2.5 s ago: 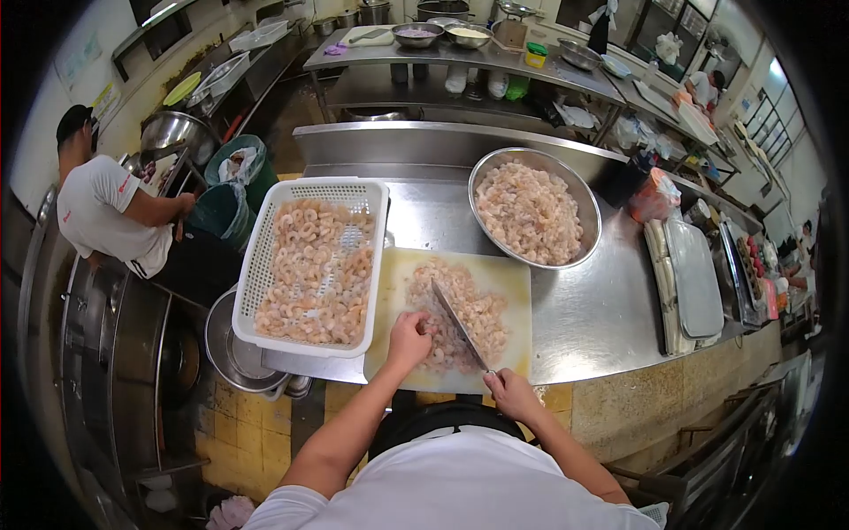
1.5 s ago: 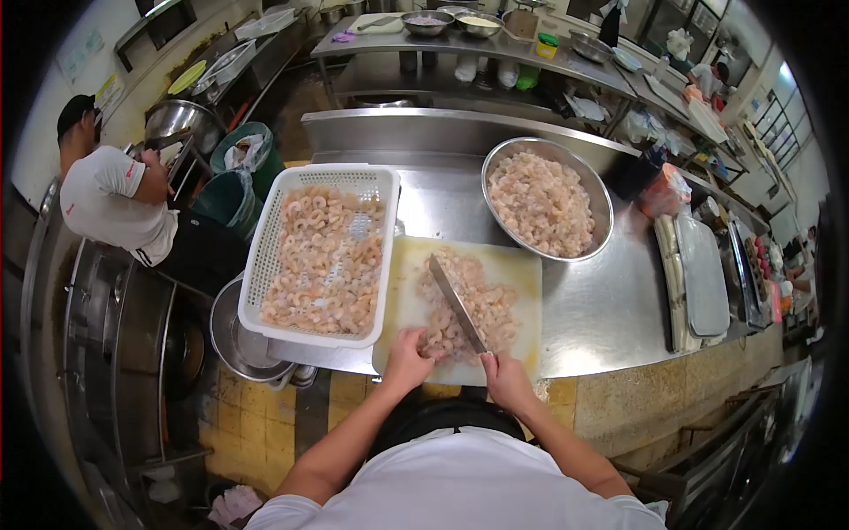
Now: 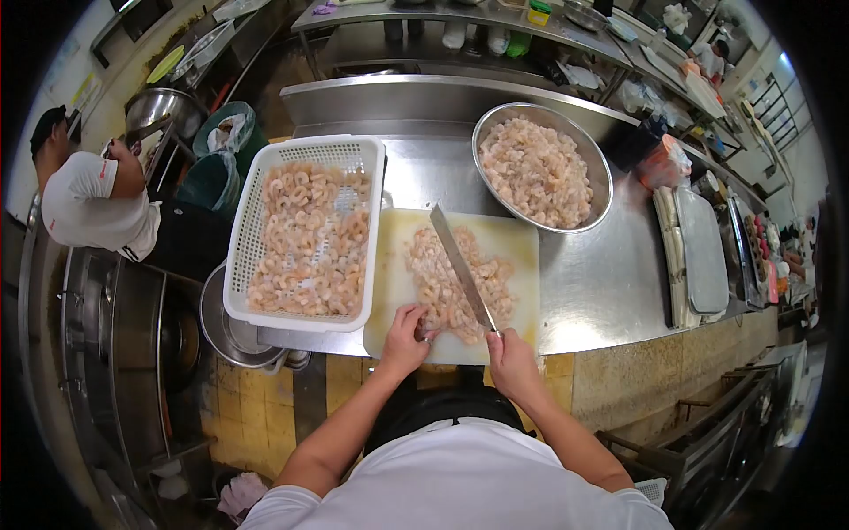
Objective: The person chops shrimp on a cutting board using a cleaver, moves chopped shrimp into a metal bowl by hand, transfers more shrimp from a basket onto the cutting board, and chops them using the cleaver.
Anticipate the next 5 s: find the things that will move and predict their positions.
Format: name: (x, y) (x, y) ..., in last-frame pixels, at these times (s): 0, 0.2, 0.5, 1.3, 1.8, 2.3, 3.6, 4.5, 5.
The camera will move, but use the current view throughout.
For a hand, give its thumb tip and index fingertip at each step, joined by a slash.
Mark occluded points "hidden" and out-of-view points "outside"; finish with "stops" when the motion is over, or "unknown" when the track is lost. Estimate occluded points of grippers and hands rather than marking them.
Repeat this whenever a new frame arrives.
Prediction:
steel cleaver: (463, 272) (458, 282) (459, 279) (440, 279) (449, 274) (461, 276) (441, 267) (466, 274) (445, 284)
left hand: (432, 332)/(426, 309) (433, 335)/(425, 310) (433, 331)/(425, 307) (428, 328)/(423, 318) (428, 321)/(410, 291) (439, 315)/(437, 296) (429, 339)/(417, 315) (435, 339)/(433, 319) (437, 327)/(433, 320)
right hand: (489, 334)/(498, 347) (482, 336)/(493, 345) (482, 334)/(487, 340) (464, 335)/(471, 346) (471, 336)/(477, 344) (484, 329)/(491, 339) (468, 326)/(473, 337) (491, 334)/(495, 347) (465, 338)/(472, 348)

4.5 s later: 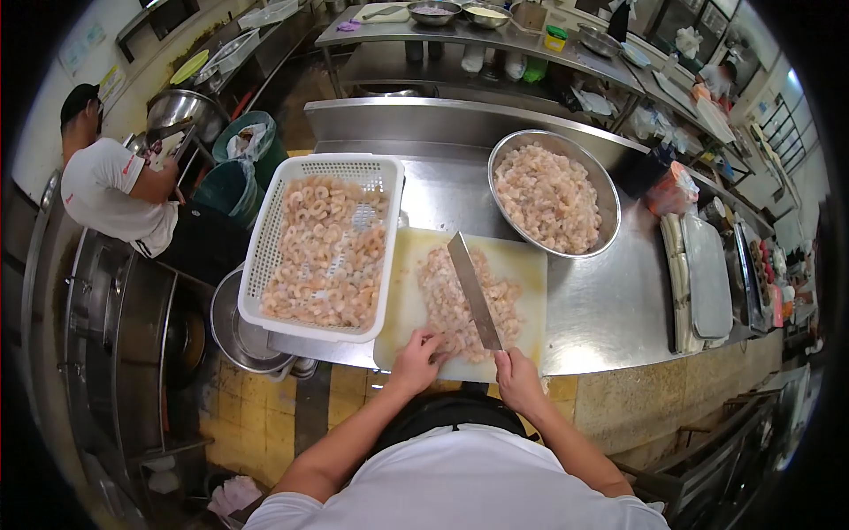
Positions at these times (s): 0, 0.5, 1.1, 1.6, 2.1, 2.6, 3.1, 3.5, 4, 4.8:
steel cleaver: (476, 294) (455, 303) (457, 292) (449, 298) (458, 296) (463, 286) (447, 293) (440, 292) (455, 285) (455, 287)
left hand: (443, 356)/(442, 336) (446, 344)/(443, 337) (443, 342)/(439, 337) (444, 340)/(439, 336) (429, 331)/(431, 316) (439, 335)/(437, 325) (442, 336)/(439, 329) (439, 342)/(434, 331) (447, 357)/(439, 340) (447, 342)/(445, 336)
right hand: (498, 352)/(500, 365) (472, 355)/(479, 365) (473, 354)/(479, 367) (468, 354)/(476, 364) (477, 351)/(484, 360) (483, 355)/(488, 365) (466, 344)/(474, 356) (463, 345)/(471, 356) (475, 346)/(480, 357) (475, 347)/(481, 359)

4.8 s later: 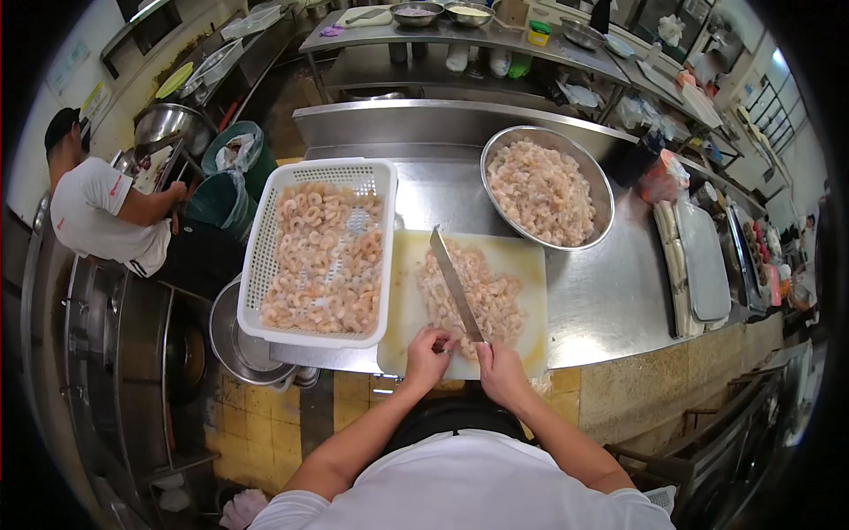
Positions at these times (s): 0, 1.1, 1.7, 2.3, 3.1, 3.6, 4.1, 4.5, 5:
steel cleaver: (456, 286) (466, 275) (453, 295) (445, 285) (442, 296) (440, 288) (438, 289) (450, 287) (463, 283)
left hand: (450, 341)/(448, 335) (459, 355)/(455, 345) (449, 347)/(444, 336) (427, 342)/(418, 328) (431, 335)/(431, 329) (427, 336)/(425, 334) (426, 336)/(416, 338) (429, 338)/(419, 337) (429, 335)/(423, 329)
right hand: (480, 345)/(487, 355) (490, 344)/(493, 354) (476, 347)/(483, 357) (463, 345)/(469, 358) (461, 351)/(470, 361) (461, 348)/(470, 360) (456, 350)/(464, 360) (470, 349)/(475, 359) (483, 331)/(490, 340)

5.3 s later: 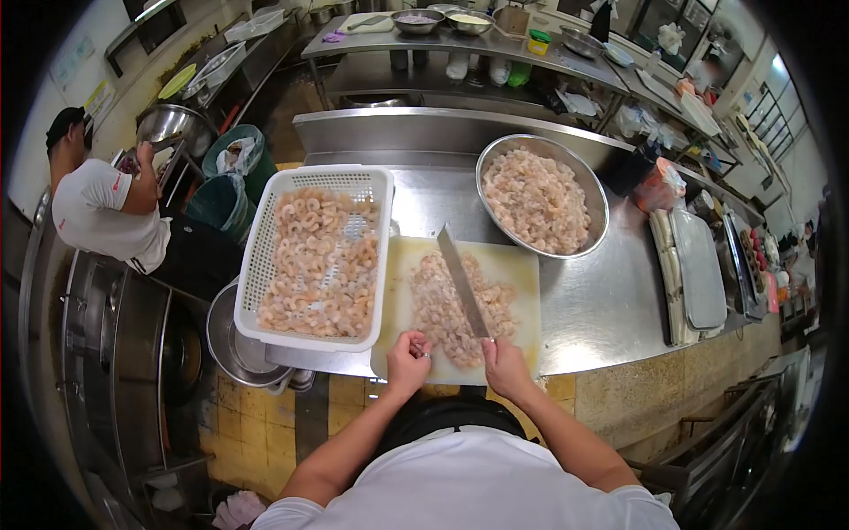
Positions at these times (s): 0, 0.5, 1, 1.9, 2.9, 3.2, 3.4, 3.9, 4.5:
steel cleaver: (463, 284) (431, 297) (511, 281) (481, 300) (459, 256) (467, 254) (491, 256) (538, 321) (487, 307)
left hand: (427, 345)/(421, 338) (412, 352)/(399, 337) (472, 338)/(448, 298) (414, 280)/(412, 270) (412, 288)/(416, 276) (412, 287)/(415, 277) (419, 289)/(417, 277) (448, 278)/(431, 252) (437, 302)/(411, 274)
right hand: (482, 341)/(488, 349) (453, 347)/(461, 357) (527, 343)/(523, 360) (512, 343)/(526, 346) (476, 309)/(480, 324) (487, 311)/(491, 326) (513, 318)/(516, 324) (553, 363)/(548, 380) (500, 361)/(510, 369)

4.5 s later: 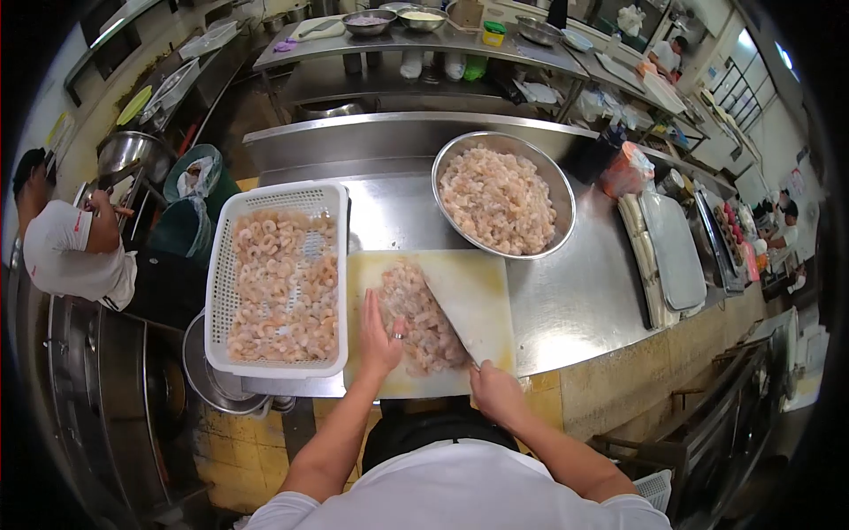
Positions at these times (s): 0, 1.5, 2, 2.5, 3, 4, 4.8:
steel cleaver: (454, 318) (509, 331) (453, 343) (446, 337) (559, 191) (487, 285) (419, 309)
pile of chopped shrimp: (421, 318) (428, 336) (430, 331) (431, 308) (544, 150) hidden hidden
small clump of chopped shrimp bits: hidden hidden hidden hidden hidden (402, 323) (404, 351)
left hand: (402, 318)/(373, 291) (397, 309)/(371, 286) (434, 338)/(403, 298) (444, 320)/(410, 279) (536, 164)/(510, 125) (437, 341)/(439, 329) (376, 344)/(350, 322)
right hand: (473, 371)/(485, 377) (532, 371)/(538, 381) (462, 377)/(466, 396) (457, 365)/(462, 385) (559, 244)/(560, 248) (528, 330)/(527, 317) (468, 343)/(462, 333)

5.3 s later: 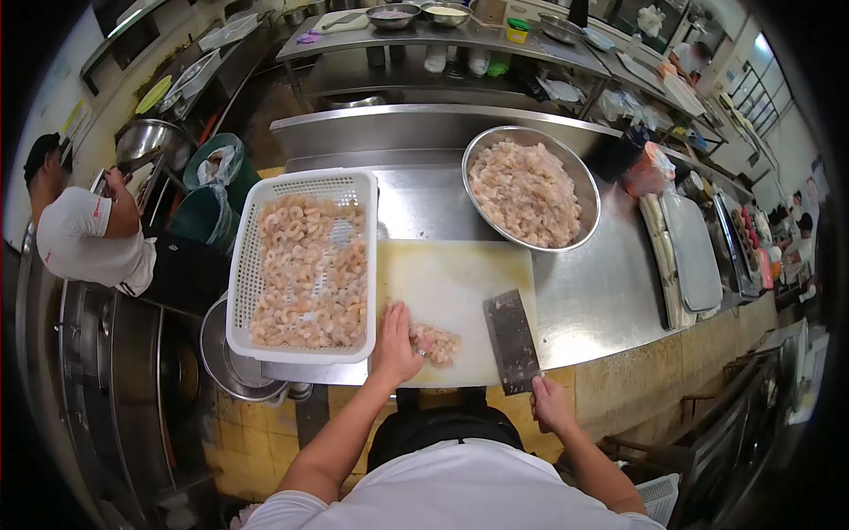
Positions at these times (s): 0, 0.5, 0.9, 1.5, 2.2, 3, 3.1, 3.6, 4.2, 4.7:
steel cleaver: (512, 343) (442, 357) (455, 340) (607, 254) (482, 298) (474, 305) (472, 305) (487, 300) stops
small clump of chopped shrimp bits: (434, 344) (428, 343) (443, 313) hidden hidden hidden hidden hidden hidden hidden
left hand: (427, 338)/(402, 306) (445, 353)/(415, 313) (457, 316)/(425, 283) (541, 143)/(533, 132) (299, 303)/(269, 299) (349, 286)/(343, 273) (328, 232)/(315, 214) (337, 259)/(334, 240) (338, 231)/(333, 230) (349, 220)/(344, 217)
right hand: (534, 378)/(531, 393) (457, 394)/(453, 410) (472, 381)/(469, 397) (617, 313)/(609, 331) (508, 350)/(511, 343) (488, 366)/(501, 352) (486, 366)/(499, 352) (495, 361)/(505, 353) stops

